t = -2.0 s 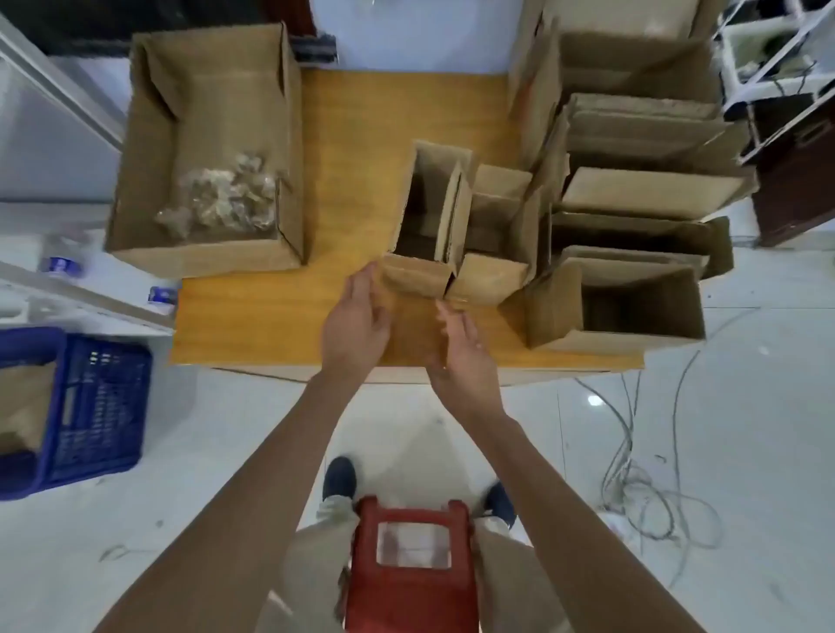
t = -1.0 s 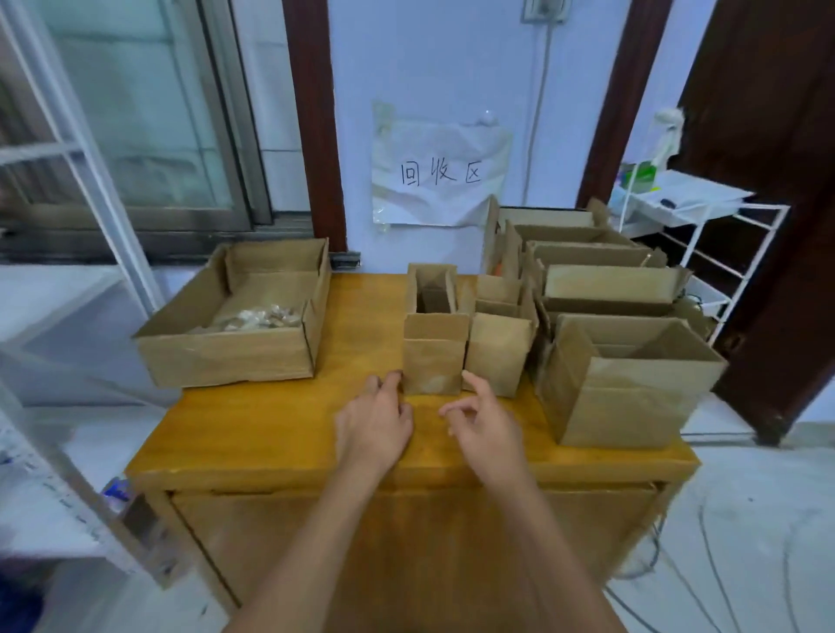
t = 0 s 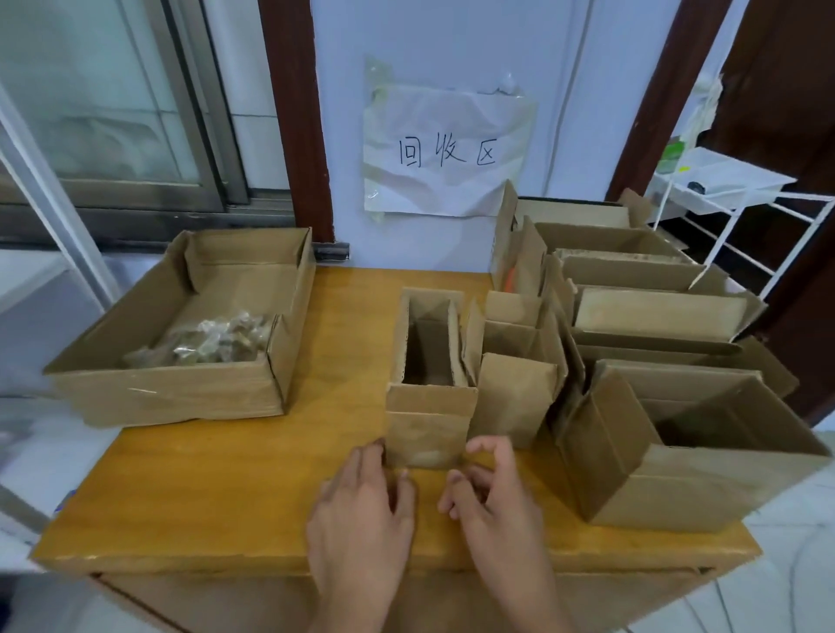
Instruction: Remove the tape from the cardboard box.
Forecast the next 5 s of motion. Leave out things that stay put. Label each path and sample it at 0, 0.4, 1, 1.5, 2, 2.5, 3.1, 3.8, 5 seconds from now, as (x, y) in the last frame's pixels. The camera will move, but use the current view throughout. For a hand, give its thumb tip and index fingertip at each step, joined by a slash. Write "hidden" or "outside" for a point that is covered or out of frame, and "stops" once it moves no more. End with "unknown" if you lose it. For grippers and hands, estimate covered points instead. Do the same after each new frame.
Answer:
small narrow cardboard box with clear tape: (428, 385) (434, 383) (435, 380) (376, 406) (380, 409) (383, 428) (378, 451) (379, 457) (380, 466)
left hand: (405, 463)/(388, 456) (394, 479)/(389, 463) (387, 491)/(401, 447) (348, 529)/(269, 313) (359, 543)/(321, 300) (452, 523)/(399, 357) (458, 554)/(395, 377) (451, 548)/(378, 389) (453, 525)/(387, 384)
right hand: (453, 471)/(465, 452) (430, 461)/(472, 444) (406, 457)/(495, 436) (466, 389)/(415, 467) (532, 383)/(490, 394) (418, 508)/(450, 376) (432, 508)/(441, 468) (418, 487)/(431, 473) (437, 480)/(476, 494)

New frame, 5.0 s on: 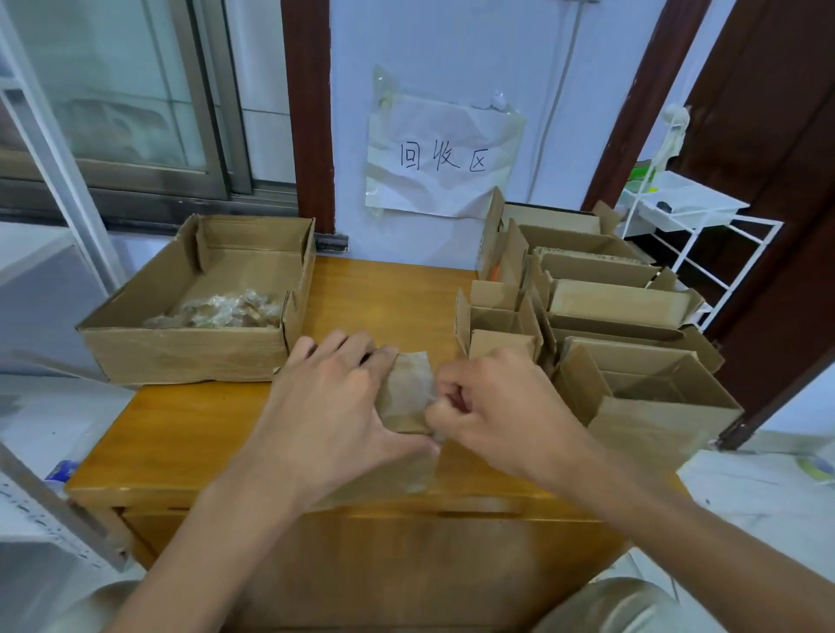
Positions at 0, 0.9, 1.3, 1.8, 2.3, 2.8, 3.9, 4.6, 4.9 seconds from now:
small narrow cardboard box with clear tape: (381, 420) (379, 431) (377, 432) (376, 426) (376, 431) (377, 433) (421, 460) (427, 449) (429, 445)
left hand: (449, 442)/(393, 345) (453, 444)/(392, 345) (451, 444)/(390, 348) (445, 436)/(383, 351) (447, 441)/(386, 341) (444, 443)/(382, 349) (377, 360)/(341, 395) (378, 349)/(348, 402) (360, 380)/(344, 419)
right hand: (438, 407)/(467, 421) (440, 391)/(458, 425) (417, 406)/(468, 412) (410, 391)/(460, 426) (432, 388)/(449, 432) (416, 369)/(443, 418) (380, 341)/(381, 358) (372, 348)/(384, 359) (364, 348)/(378, 356)

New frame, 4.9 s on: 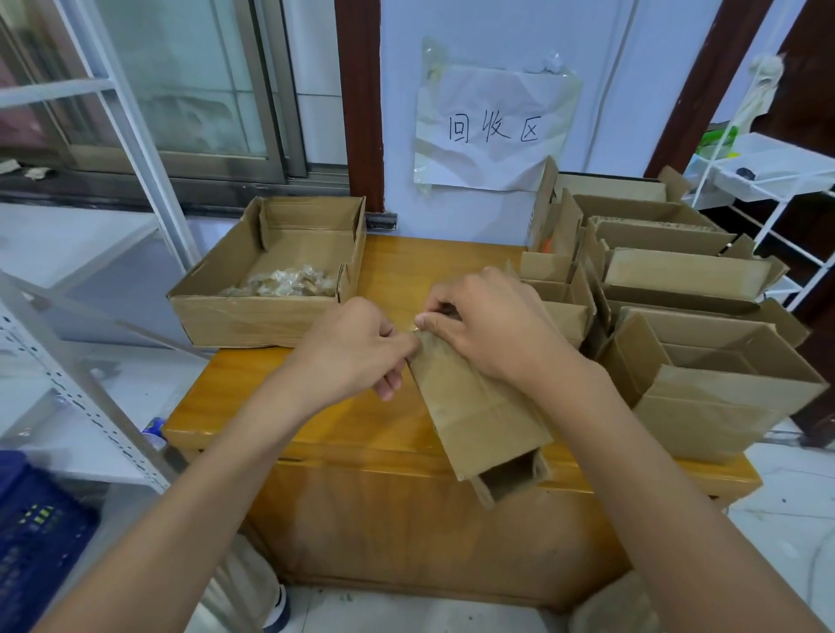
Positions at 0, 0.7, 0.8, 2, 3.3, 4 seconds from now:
small narrow cardboard box with clear tape: (476, 405) (446, 411) (445, 405) (448, 392) (440, 385) (408, 384)
left hand: (410, 341)/(397, 376) (396, 326)/(393, 371) (397, 342)/(398, 369) (405, 349)/(381, 356) (412, 318)/(415, 319) (444, 385)/(434, 298)
right hand: (415, 311)/(428, 320) (404, 376)/(403, 317) (406, 375)/(401, 317) (415, 381)/(439, 268) (455, 313)/(466, 271) (472, 375)/(476, 354)

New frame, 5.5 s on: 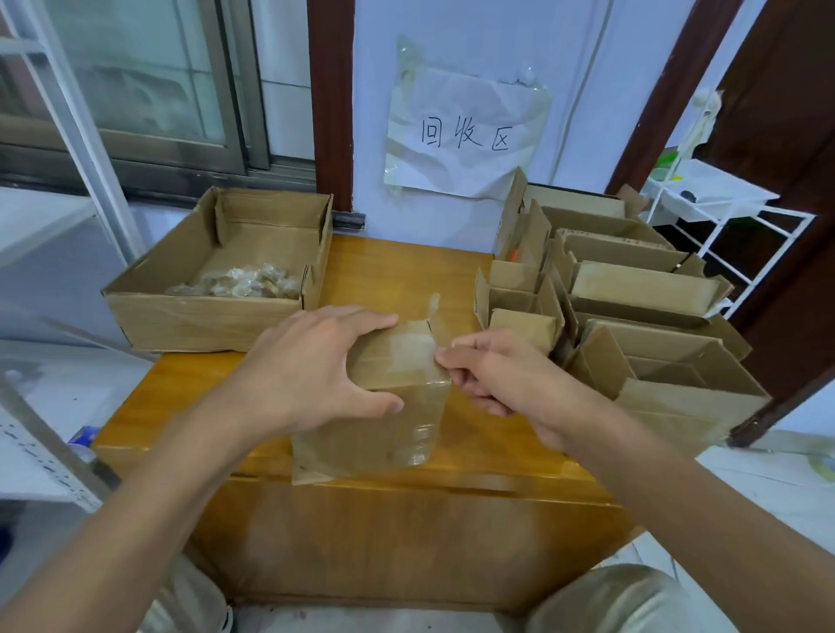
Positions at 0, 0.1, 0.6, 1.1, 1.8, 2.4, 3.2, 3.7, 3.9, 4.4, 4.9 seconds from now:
left hand: (411, 401)/(403, 305) (414, 404)/(408, 306) (416, 404)/(410, 304) (415, 416)/(415, 313) (415, 420)/(416, 321) (417, 409)/(417, 317) (418, 410)/(414, 318) (422, 412)/(418, 320) (423, 412)/(419, 318) (427, 405)/(417, 314) (428, 344)/(418, 319)
right hand: (437, 351)/(461, 384) (444, 362)/(466, 386) (445, 399)/(442, 367) (453, 408)/(459, 381) (440, 395)/(459, 396) (463, 398)/(466, 410) (450, 378)/(470, 338) (459, 403)/(497, 443) (455, 399)/(487, 425) (480, 345)/(493, 389) (467, 361)/(474, 391)

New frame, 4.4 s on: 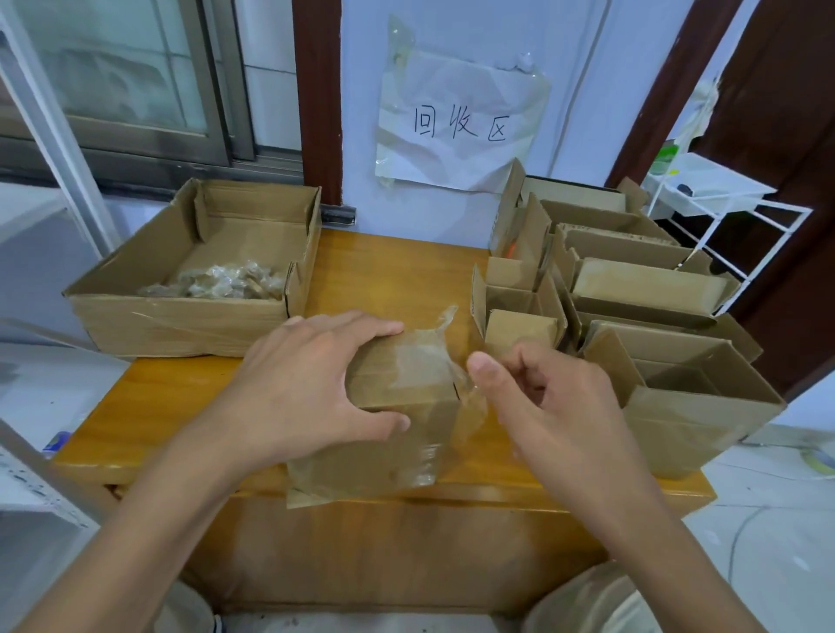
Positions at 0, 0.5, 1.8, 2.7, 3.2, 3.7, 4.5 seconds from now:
left hand: (420, 423)/(410, 318) (421, 353)/(410, 324) (462, 385)/(434, 341) (429, 401)/(429, 368) (445, 399)/(432, 314) (445, 405)/(426, 318) (451, 405)/(431, 326)
right hand: (480, 356)/(493, 403) (464, 370)/(472, 404) (455, 380)/(472, 379) (437, 375)/(451, 379) (443, 381)/(453, 373) (453, 385)/(460, 381) (440, 375)/(458, 381)

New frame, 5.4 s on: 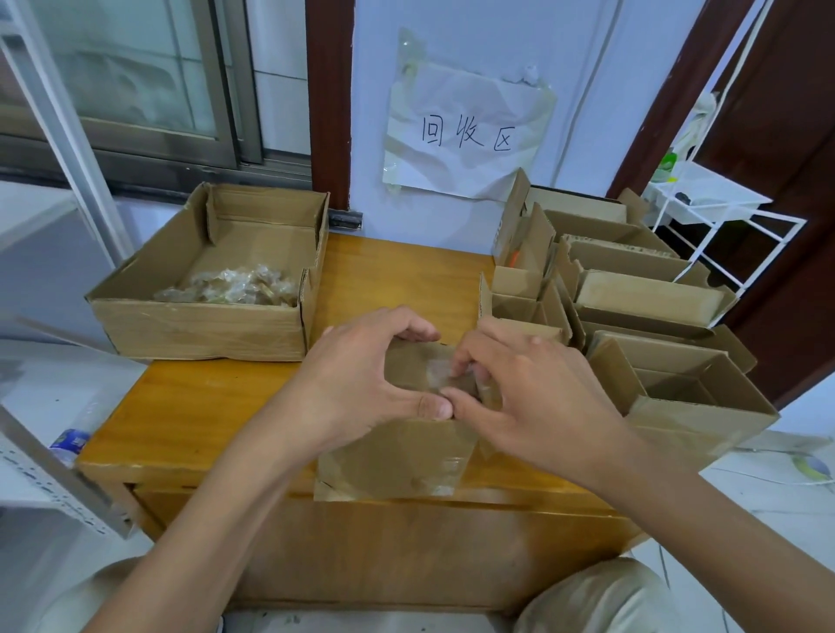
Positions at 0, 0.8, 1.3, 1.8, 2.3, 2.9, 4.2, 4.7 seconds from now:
small narrow cardboard box with clear tape: (398, 424) (407, 409) (413, 418) (410, 405) (407, 350) (385, 394) (373, 400) (380, 403)
left hand: (467, 414)/(445, 337) (470, 409)/(444, 336) (490, 437)/(452, 351) (470, 499)/(436, 368) (443, 407)/(440, 240) (435, 429)/(421, 322) (442, 413)/(419, 317) (443, 413)/(421, 312)
right hand: (442, 390)/(458, 384) (498, 349)/(499, 364) (500, 379)/(487, 417) (487, 333)/(433, 380) (440, 428)/(482, 254) (442, 409)/(459, 339) (442, 368)/(459, 368) (441, 373)/(453, 373)

